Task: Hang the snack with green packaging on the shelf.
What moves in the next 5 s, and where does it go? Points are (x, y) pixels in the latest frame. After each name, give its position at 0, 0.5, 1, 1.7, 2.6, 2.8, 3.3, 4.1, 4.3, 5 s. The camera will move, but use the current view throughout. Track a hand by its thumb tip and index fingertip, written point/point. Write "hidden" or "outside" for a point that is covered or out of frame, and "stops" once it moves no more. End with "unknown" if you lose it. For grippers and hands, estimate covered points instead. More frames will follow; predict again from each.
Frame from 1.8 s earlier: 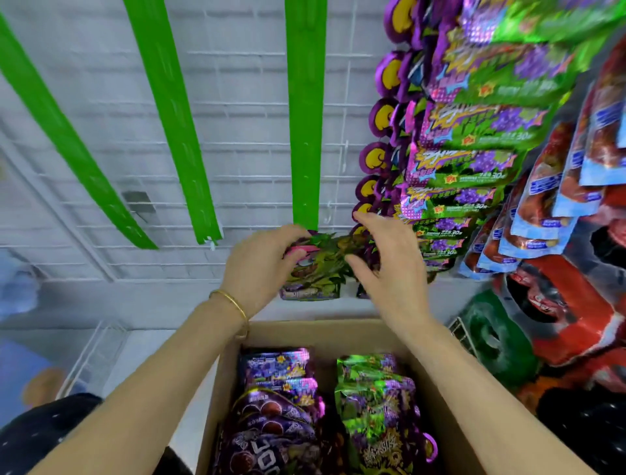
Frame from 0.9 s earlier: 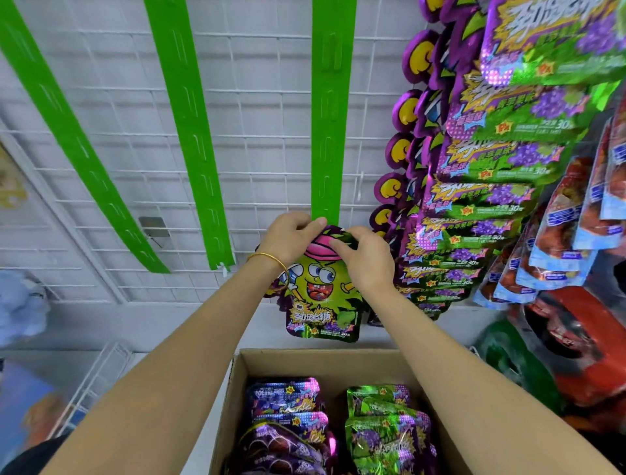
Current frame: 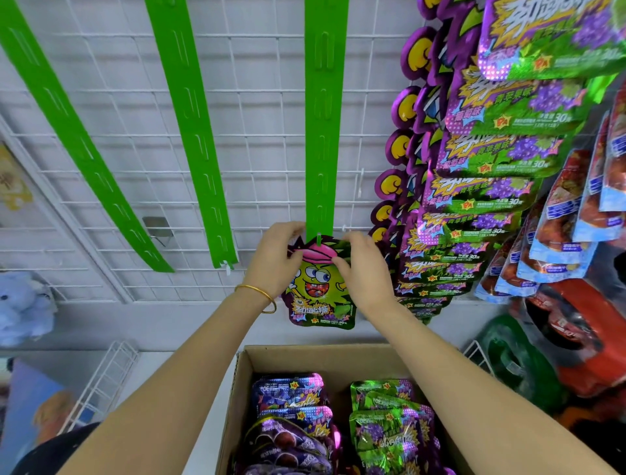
green cartoon candy packet: (389, 449) (389, 449) (389, 449) outside (361, 370) (333, 351) (320, 264) (319, 266) (319, 265) (319, 259)
left hand: (297, 251)/(303, 226) (326, 356)/(336, 337) (323, 369)/(332, 351) (327, 365)/(334, 348) (316, 349)/(313, 345) (315, 310)/(312, 306) (311, 195)/(293, 179) (323, 185)/(317, 202) (313, 215)/(312, 198) (330, 360)/(341, 339)
right hand: (333, 256)/(342, 240) (406, 419)/(405, 396) (393, 432)/(395, 414) (403, 460)/(400, 445) (421, 362)/(427, 361) (393, 319)/(403, 291) (337, 228)/(340, 221) (329, 214)/(347, 222) (327, 221)/(348, 225) (406, 421)/(400, 398)

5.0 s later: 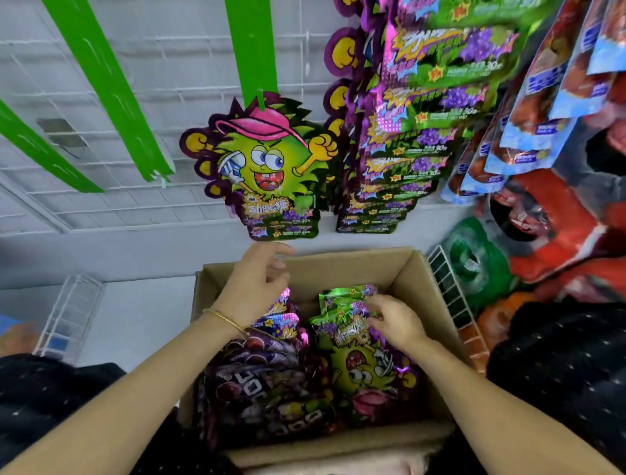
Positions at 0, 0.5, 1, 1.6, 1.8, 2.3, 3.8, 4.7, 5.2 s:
green cartoon candy packet: (360, 360) (361, 364) (340, 282) (281, 244) (274, 199) (265, 121) (266, 148) (263, 139) (263, 139)
green cartoon candy packet: hidden hidden (363, 373) (363, 373) (363, 373) (363, 373) (363, 373) (363, 373) (366, 357)
left hand: (287, 269)/(298, 248) (290, 279)/(298, 260) (309, 303)/(307, 296) (280, 202)/(270, 179) (252, 132)/(248, 115) outside/(235, 28) (240, 8)/(239, 25) (289, 273)/(300, 253) (290, 282)/(300, 264)
right hand: (368, 319)/(364, 301) (352, 321)/(359, 320) (393, 263)/(402, 247) (278, 198)/(275, 169) (288, 154)/(288, 144) (274, 41)/(290, 38) (271, 60)/(293, 61) (359, 320)/(360, 295) (362, 318)/(369, 308)

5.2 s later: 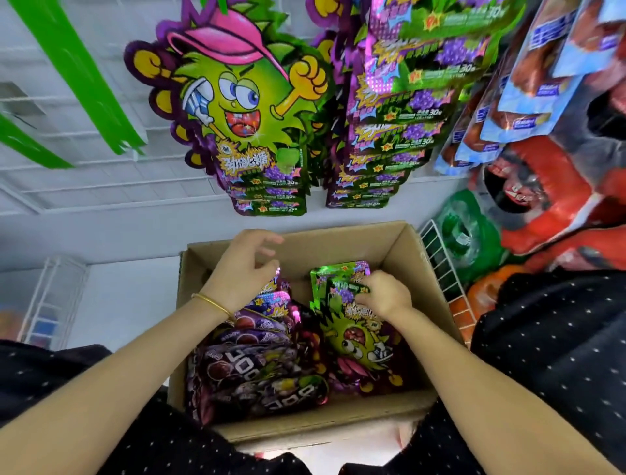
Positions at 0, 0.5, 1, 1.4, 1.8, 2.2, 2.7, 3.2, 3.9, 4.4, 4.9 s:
green cartoon candy packet: (354, 333) (311, 256) (239, 253) (233, 119) (223, 25) (231, 40) (235, 66) (233, 61) stops
green cartoon candy packet: hidden (277, 264) (277, 264) (277, 264) (277, 264) (277, 264) (277, 264) (351, 315) (352, 298) (318, 254) (253, 208)
left hand: (277, 259)/(287, 239) (288, 261)/(283, 253) (264, 213)/(259, 209) outside outside outside outside (281, 253)/(292, 233) (290, 271)/(293, 250) (281, 266)/(274, 256) (264, 130)/(255, 91)
right hand: (352, 293)/(360, 283) (387, 216)/(378, 211) (302, 191)/(299, 155) (252, 47)/(257, 43) outside outside outside (352, 296)/(366, 276) (351, 260)/(365, 266) (365, 230)/(372, 235) (258, 144)/(270, 125)

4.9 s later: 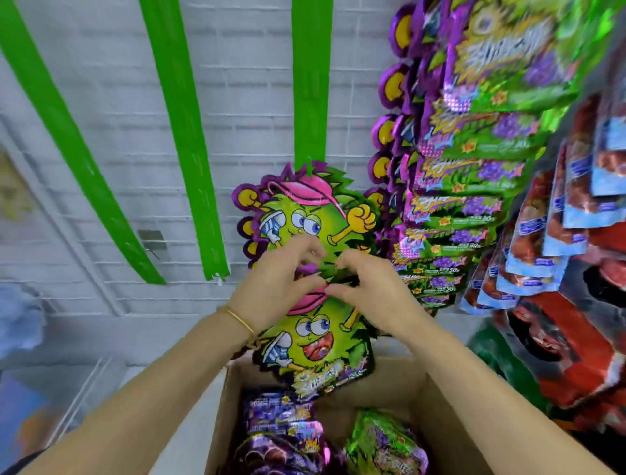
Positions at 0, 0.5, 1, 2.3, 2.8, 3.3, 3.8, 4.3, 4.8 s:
green cartoon candy packet: (315, 338) (315, 197) (309, 191) (306, 208) (306, 208) (306, 208) (306, 208) hidden hidden
green cartoon candy packet: (385, 447) (385, 447) (385, 447) (385, 447) outside (386, 402) (335, 378) (325, 220) (316, 150)
left hand: (329, 281)/(327, 257) (305, 87)/(306, 97) (309, 76)/(307, 112) (330, 391)/(343, 366) (326, 388)/(337, 363) (342, 403)/(323, 374) (319, 340)/(301, 349) (299, 72)/(285, 61) (310, 20)/(298, 53)
right hand: (322, 288)/(333, 276) (327, 120)/(339, 105) (328, 111)/(340, 106) (390, 460)/(406, 431) (405, 445)/(401, 429) (427, 366)/(449, 370) (389, 324)/(391, 302) (330, 150)/(336, 145) (323, 52)/(338, 47)

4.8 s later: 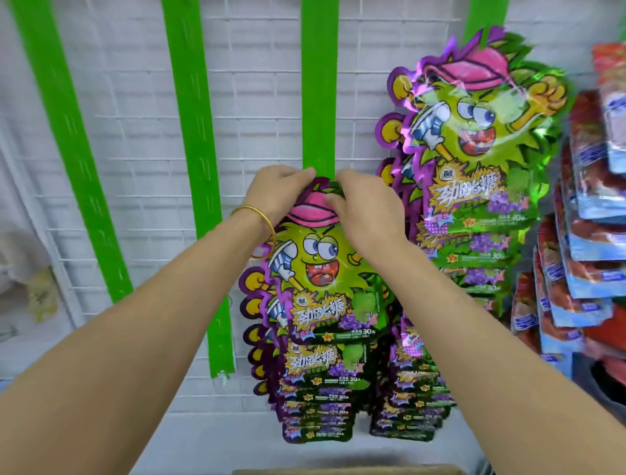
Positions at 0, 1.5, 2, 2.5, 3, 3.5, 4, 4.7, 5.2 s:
green cartoon candy packet: (321, 261) (325, 329) (325, 329) (325, 329) (325, 329) (325, 329) (325, 329) hidden hidden
green cartoon candy packet: hidden outside outside outside (320, 456) (325, 287) (325, 223) (315, 245) (314, 255)
left hand: (315, 169)/(305, 193) outside outside outside (308, 424)/(303, 430) (319, 162)/(310, 167) (316, 130)/(311, 151) (294, 237)/(285, 199) outside
right hand: (325, 190)/(337, 184) outside outside outside/(427, 465) (340, 416)/(337, 376) (335, 216)/(337, 205) (334, 142)/(344, 138) (370, 216)/(376, 188) outside

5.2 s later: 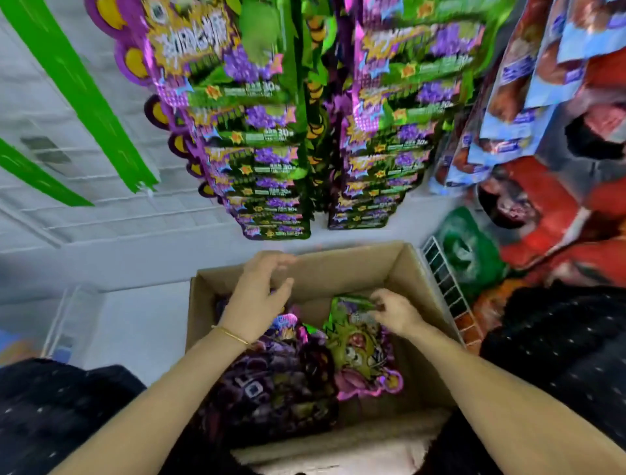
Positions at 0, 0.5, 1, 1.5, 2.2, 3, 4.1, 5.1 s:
green cartoon candy packet: (360, 348) (354, 347) (351, 312) (278, 265) (257, 264) outside outside hidden
left hand: (292, 277)/(300, 260) (281, 292)/(289, 275) (311, 300)/(307, 257) (227, 257)/(220, 250) (231, 207)/(234, 194) outside unknown
right hand: (366, 312)/(372, 299) (362, 344)/(382, 345) (335, 284)/(351, 280) (353, 233)/(357, 212) (274, 189)/(287, 188) outside unknown

